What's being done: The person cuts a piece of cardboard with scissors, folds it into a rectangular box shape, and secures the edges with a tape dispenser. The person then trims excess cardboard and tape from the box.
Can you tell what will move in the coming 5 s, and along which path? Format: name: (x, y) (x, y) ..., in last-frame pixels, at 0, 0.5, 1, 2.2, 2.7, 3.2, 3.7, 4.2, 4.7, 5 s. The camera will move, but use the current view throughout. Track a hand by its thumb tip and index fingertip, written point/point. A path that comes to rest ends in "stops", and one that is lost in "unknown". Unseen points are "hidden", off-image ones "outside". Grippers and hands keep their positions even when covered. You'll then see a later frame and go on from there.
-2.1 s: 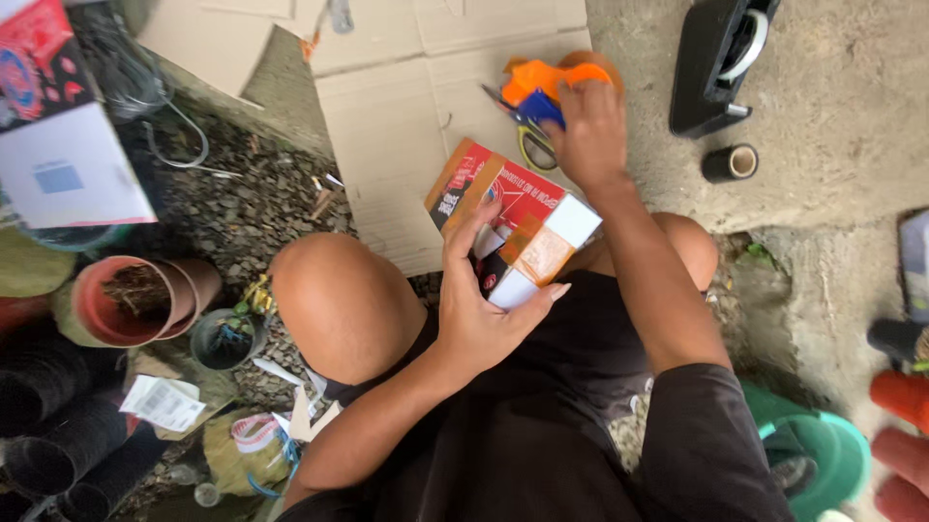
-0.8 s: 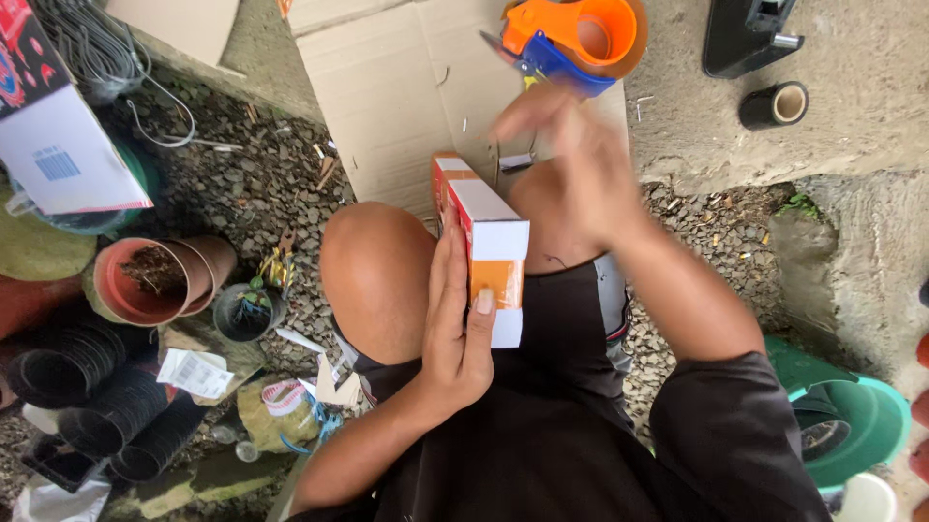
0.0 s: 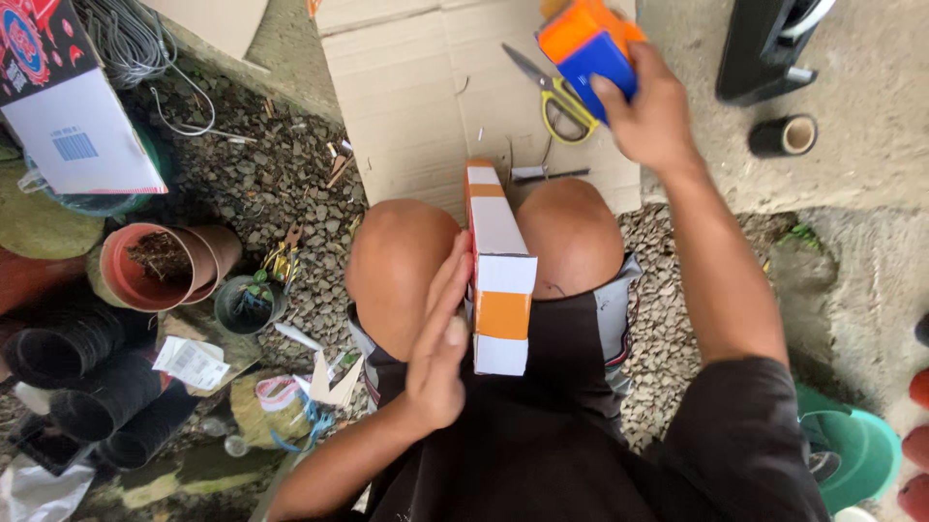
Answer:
orange and blue tape dispenser: (592, 52) (671, 238) (646, 273) (626, 252) (628, 252) (621, 252) (603, 247) (605, 246) (642, 245) (648, 249)
left hand: (459, 324)/(465, 254) (538, 255)/(527, 175) (481, 234)/(461, 236) (472, 251)/(459, 222) (473, 257)/(431, 211) (482, 304)/(416, 208) (504, 247)/(478, 169) (514, 249)/(500, 191) (517, 246)/(504, 196) (518, 241)/(505, 196)
right hand: (585, 73)/(618, 33) (665, 285)/(708, 182) (663, 328)/(685, 215) (650, 313)/(658, 209) (648, 304)/(655, 205) (647, 302)/(655, 208) (634, 301)/(625, 187) (622, 312)/(604, 191) (655, 325)/(633, 225) (640, 338)/(617, 229)

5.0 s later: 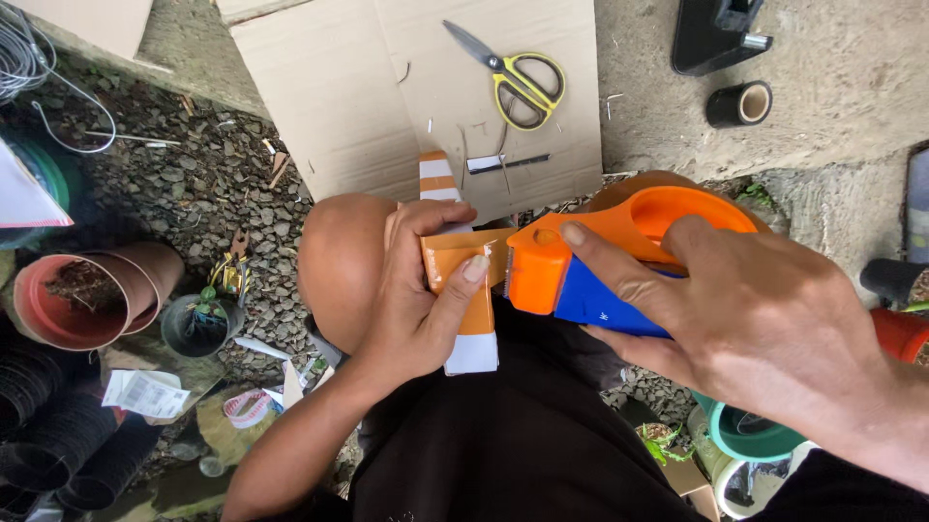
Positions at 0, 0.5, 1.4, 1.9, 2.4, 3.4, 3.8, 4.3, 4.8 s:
red and white taped cardboard box: (459, 273) (463, 280) (468, 279) (463, 279) (474, 283) (478, 286) (495, 278) (508, 278) (511, 270)
orange and blue tape dispenser: (617, 258) (622, 272) (625, 277) (626, 287) (643, 274) (644, 276) (652, 282) (666, 294) (667, 307)
left hand: (478, 262)/(460, 213) (493, 268)/(464, 216) (503, 267)/(474, 221) (494, 261)/(464, 213) (504, 260)/(495, 242) (494, 243)/(485, 239) (500, 238)/(495, 234) (515, 231)/(504, 226) (519, 231)/(509, 226)
right hand: (614, 353)/(583, 242) (607, 355)/(587, 240) (594, 355)/(578, 245) (577, 340)/(578, 249) (598, 346)/(592, 240) (567, 315)/(582, 235) (583, 301)/(586, 232) (627, 317)/(599, 238) (622, 319)/(596, 243)

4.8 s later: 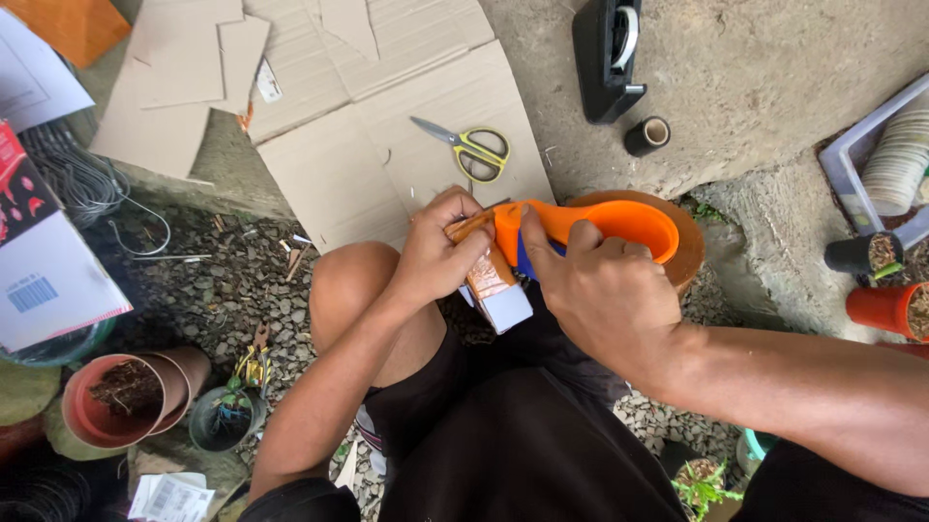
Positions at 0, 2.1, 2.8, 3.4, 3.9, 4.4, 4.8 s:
red and white taped cardboard box: (491, 273) (430, 269) (452, 272) (454, 275) (451, 272) (446, 279) (455, 272)
orange and blue tape dispenser: (592, 235) (494, 84) stops
left hand: (485, 229)/(477, 227) (443, 268)/(431, 207) (431, 261)/(414, 203) (390, 244)/(407, 209) (535, 382)/(413, 314) (509, 345)/(409, 317) (506, 319)/(393, 284)
right hand: (569, 260)/(532, 206) (434, 87)/(458, 46) (474, 330)/(511, 246) (480, 306)/(506, 213) (451, 288)/(412, 275) (431, 271)/(401, 249) (440, 220)/(412, 222)

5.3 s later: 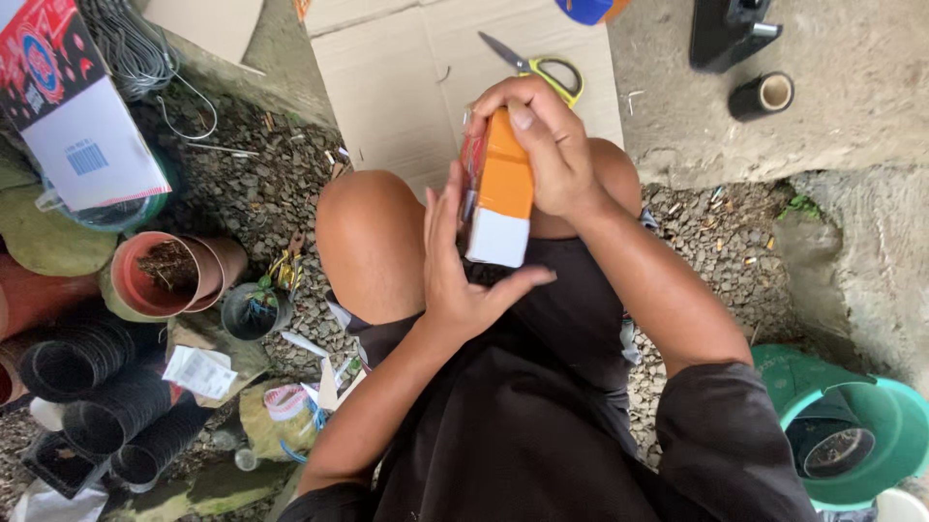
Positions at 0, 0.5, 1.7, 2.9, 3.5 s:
red and white taped cardboard box: (498, 188) (563, 247) (484, 252) (463, 244) (480, 249)
left hand: (544, 274)/(448, 185) (498, 253)/(495, 161) (467, 256)/(432, 216) (469, 248)/(392, 175) (483, 240)/(425, 192)
right hand: (520, 110)/(491, 113) (562, 101)/(509, 136) (498, 284)/(520, 261) (692, 234)/(698, 230) (494, 269)/(520, 253)

